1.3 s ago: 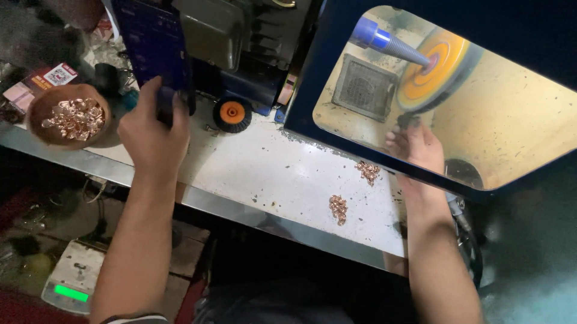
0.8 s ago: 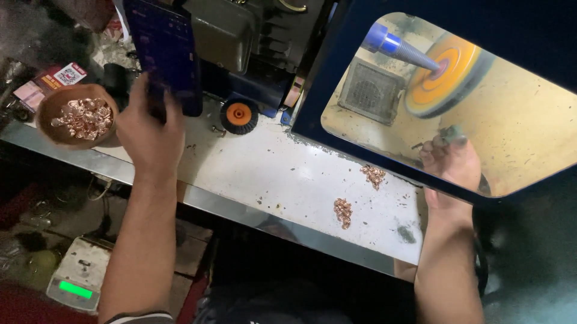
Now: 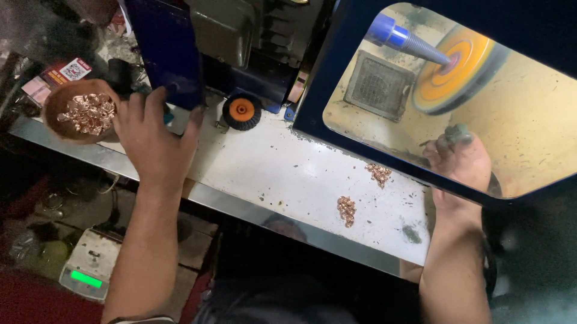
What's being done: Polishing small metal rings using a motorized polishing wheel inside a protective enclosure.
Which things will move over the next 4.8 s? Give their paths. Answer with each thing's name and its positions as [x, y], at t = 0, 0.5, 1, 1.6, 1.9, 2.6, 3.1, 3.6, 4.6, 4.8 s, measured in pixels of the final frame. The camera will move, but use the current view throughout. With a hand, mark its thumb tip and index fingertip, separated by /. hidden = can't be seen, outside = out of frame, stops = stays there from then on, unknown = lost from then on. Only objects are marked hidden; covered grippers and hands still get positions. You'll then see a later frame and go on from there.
left hand: [197, 106]/[166, 94] [193, 102]/[167, 89] [192, 109]/[164, 97] [184, 108]/[155, 91] [227, 136]/[212, 136] [199, 124]/[189, 115] [191, 124]/[186, 110] [194, 122]/[188, 109] [189, 89]/[155, 60] [185, 96]/[146, 69]
right hand: [464, 133]/[452, 135] [459, 128]/[454, 132] [462, 126]/[453, 137] [463, 128]/[452, 135] [463, 132]/[450, 131] [456, 129]/[444, 132] stops

